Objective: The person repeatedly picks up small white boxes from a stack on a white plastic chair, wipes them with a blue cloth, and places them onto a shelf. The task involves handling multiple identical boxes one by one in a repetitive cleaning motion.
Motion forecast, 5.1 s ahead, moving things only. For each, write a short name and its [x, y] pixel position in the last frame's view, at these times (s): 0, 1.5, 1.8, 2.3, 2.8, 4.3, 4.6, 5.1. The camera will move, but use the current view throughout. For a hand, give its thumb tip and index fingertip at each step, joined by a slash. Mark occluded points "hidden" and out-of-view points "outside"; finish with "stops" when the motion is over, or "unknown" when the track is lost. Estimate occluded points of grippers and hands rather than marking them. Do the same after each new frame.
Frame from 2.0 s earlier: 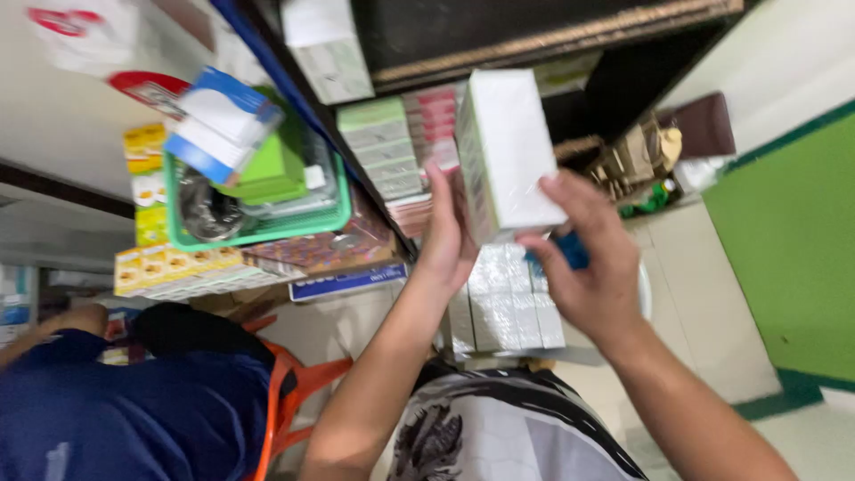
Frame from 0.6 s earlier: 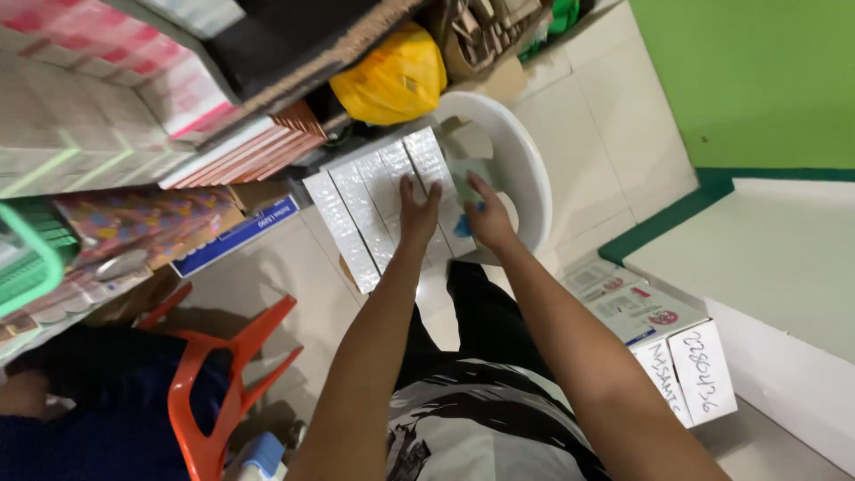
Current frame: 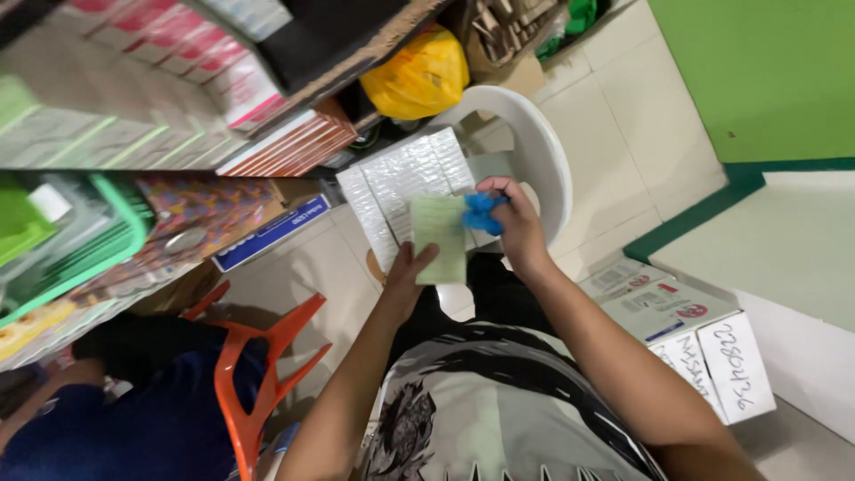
blue cloth: [482, 212] [396, 216] [375, 282] [402, 252] [407, 245] [409, 210] [381, 290] [394, 253]
white and green box: [438, 239] [409, 256] [409, 238] [409, 241] [402, 242] [417, 250] [400, 247] [387, 245]
left hand: [435, 244]/[425, 243] [368, 258]/[380, 225] [359, 243]/[379, 209] [369, 243]/[378, 213] [363, 238]/[385, 216] [359, 242]/[385, 204] [372, 250]/[372, 200] [340, 230]/[389, 227]
right hand: [486, 206]/[476, 187] [398, 235]/[387, 221] [394, 310]/[403, 300] [420, 266]/[407, 262] [424, 252]/[419, 246] [405, 226]/[407, 211] [407, 302]/[398, 309] [404, 273]/[407, 267]

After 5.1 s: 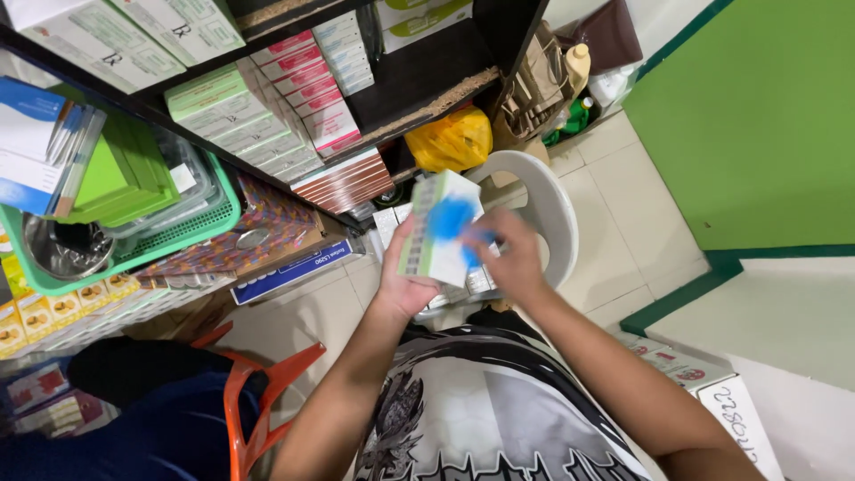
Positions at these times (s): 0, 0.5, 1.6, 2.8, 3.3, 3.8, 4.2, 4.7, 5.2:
blue cloth: [454, 220] [454, 216] [503, 193] [427, 177] [292, 24] [467, 183] [507, 283] [498, 280] [506, 241]
white and green box: [438, 228] [454, 220] [466, 226] [348, 55] outside hidden hidden hidden hidden
white and green box: hidden hidden hidden hidden [489, 261] [489, 261] [489, 261] [484, 252] [468, 257]
left hand: [403, 211]/[440, 216] [424, 205]/[450, 213] [482, 259]/[465, 205] [280, 111]/[335, 76] [303, 183]/[306, 165] [384, 231]/[386, 224] [462, 279]/[459, 267] [477, 255]/[464, 259] [446, 240]/[464, 247]
right hand: [460, 238]/[463, 232] [453, 235]/[458, 227] [494, 196]/[507, 194] [388, 157]/[385, 85] [271, 21]/outside [449, 164]/[466, 122] [493, 271]/[510, 254] [477, 274]/[497, 258] [519, 233]/[507, 212]

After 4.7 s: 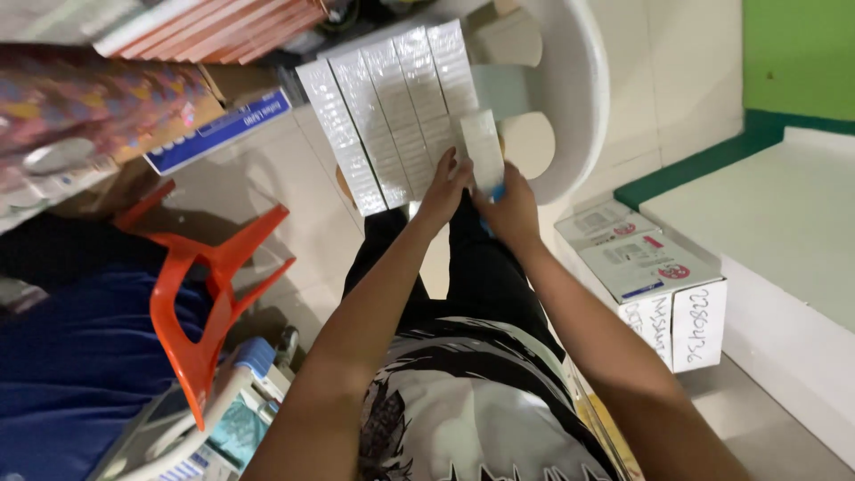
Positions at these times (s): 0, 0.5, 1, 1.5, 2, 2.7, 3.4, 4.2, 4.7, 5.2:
blue cloth: [496, 196] [520, 212] [472, 250] [445, 234] [462, 228] [421, 333] [434, 284] [461, 252] [504, 222] [497, 261]
white and green box: [482, 151] [450, 211] [440, 245] [439, 240] [442, 262] [378, 206] [413, 242] [443, 265] [426, 233] [378, 215]
left hand: [471, 156]/[453, 150] [413, 186]/[447, 181] [385, 225]/[425, 177] [394, 214]/[425, 176] [387, 227]/[427, 201] [284, 165]/[380, 146] [304, 169]/[395, 163] [390, 249]/[435, 194] [370, 197]/[406, 168] [280, 167]/[386, 145]
right hand: [468, 187]/[500, 160] [548, 207]/[532, 154] [494, 271]/[442, 235] [449, 231]/[438, 212] [475, 253]/[467, 257] [407, 348]/[416, 347] [385, 354]/[406, 343] [433, 265]/[469, 238] [488, 240]/[522, 228] [526, 254]/[559, 235]

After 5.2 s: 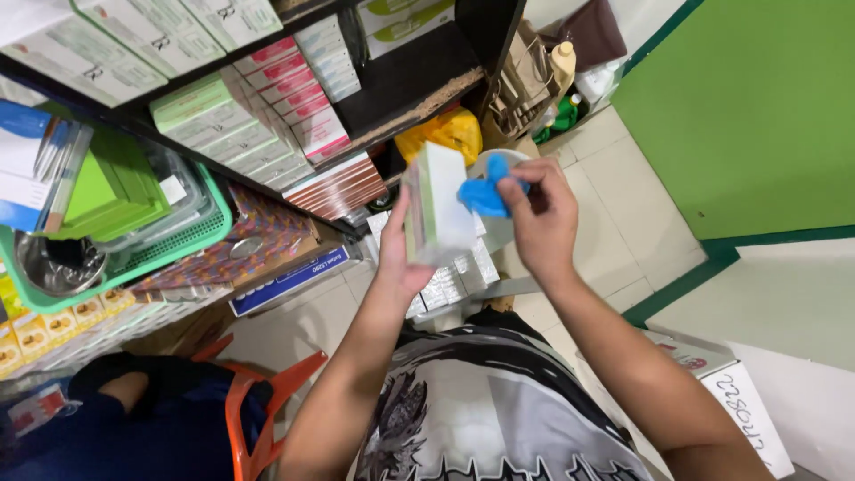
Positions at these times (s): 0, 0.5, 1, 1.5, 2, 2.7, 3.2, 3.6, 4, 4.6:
blue cloth: [488, 190] [461, 203] [473, 194] [507, 187] [467, 208] [519, 236] [508, 258] [482, 206] [342, 55] [439, 92]
white and green box: [440, 204] [430, 198] [452, 210] [437, 217] [446, 242] [447, 219] [466, 225] [413, 138] [266, 2] outside
left hand: [406, 181]/[440, 182] [401, 184]/[426, 187] [430, 189]/[452, 193] [460, 231]/[409, 177] [455, 269]/[449, 218] [415, 209]/[439, 217] [420, 212]/[457, 229] [357, 147]/[405, 133] [304, 110]/[289, 83] [358, 175]/[373, 167]
right hand: [496, 181]/[506, 176] [462, 223]/[452, 220] [463, 213]/[452, 207] [504, 186]/[510, 184] [450, 220]/[457, 214] [536, 212]/[525, 218] [476, 246]/[494, 189] [434, 219]/[451, 138] [302, 83]/outside [395, 94]/[433, 19]

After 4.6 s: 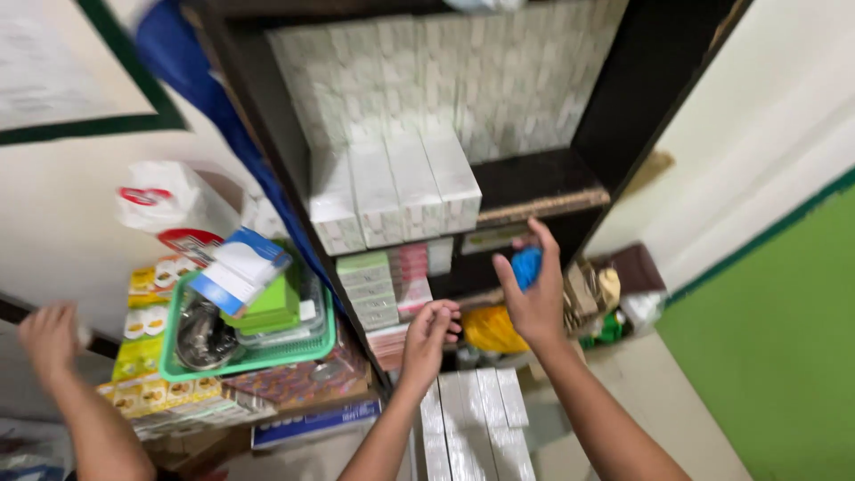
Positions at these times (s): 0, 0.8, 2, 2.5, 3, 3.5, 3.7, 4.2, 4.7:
blue cloth: [526, 265] [519, 469] [524, 392] [480, 404] [472, 408] [466, 440] [526, 405] [505, 412] [521, 399]
white and green box: [513, 454] [513, 454] [495, 427] [495, 402] [493, 392] [485, 399] [487, 409] [485, 421] [487, 421]
left hand: [445, 310]/[455, 307] [459, 466]/[446, 467] [487, 377]/[516, 402] [475, 370]/[503, 392] [473, 367]/[491, 373] [462, 363]/[482, 372] [471, 376]/[484, 386] [472, 383]/[495, 402] [475, 375]/[497, 392]
right hand: [496, 260]/[530, 223] [501, 460]/[519, 450] [529, 410]/[520, 380] [500, 418]/[486, 409] [490, 419]/[481, 413] [478, 448]/[470, 443] [525, 407]/[525, 390] [506, 413]/[504, 410] [519, 398]/[525, 389]

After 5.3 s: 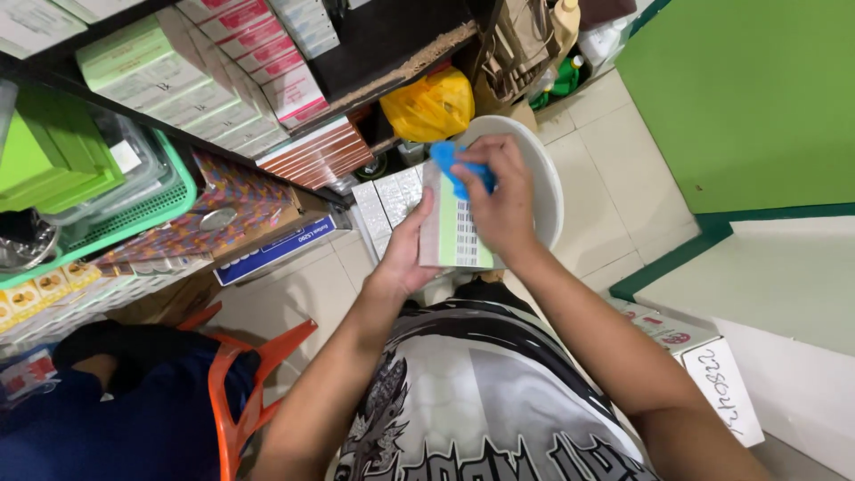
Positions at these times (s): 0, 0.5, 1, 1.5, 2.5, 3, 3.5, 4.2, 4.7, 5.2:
blue cloth: [458, 168] [432, 198] [442, 204] [431, 236] [525, 135] [494, 186] [469, 214] outside [388, 19] [486, 233]
white and green box: [456, 218] [444, 209] [438, 211] [438, 194] [445, 205] [402, 194] [412, 177] outside outside hidden
left hand: [422, 193]/[453, 200] [408, 184]/[450, 192] [414, 187]/[438, 192] [395, 167]/[435, 180] [463, 218]/[435, 180] [382, 195]/[399, 187] [372, 160]/[413, 162] outside [339, 75]/[294, 7] [389, 233]/[381, 217]
right hand: [455, 165]/[456, 158] [436, 201]/[428, 198] [452, 207]/[448, 207] [447, 249]/[439, 243] [528, 130]/[532, 120] [504, 173]/[500, 170] [429, 235]/[450, 150] outside [341, 29]/outside [479, 239]/[474, 213]

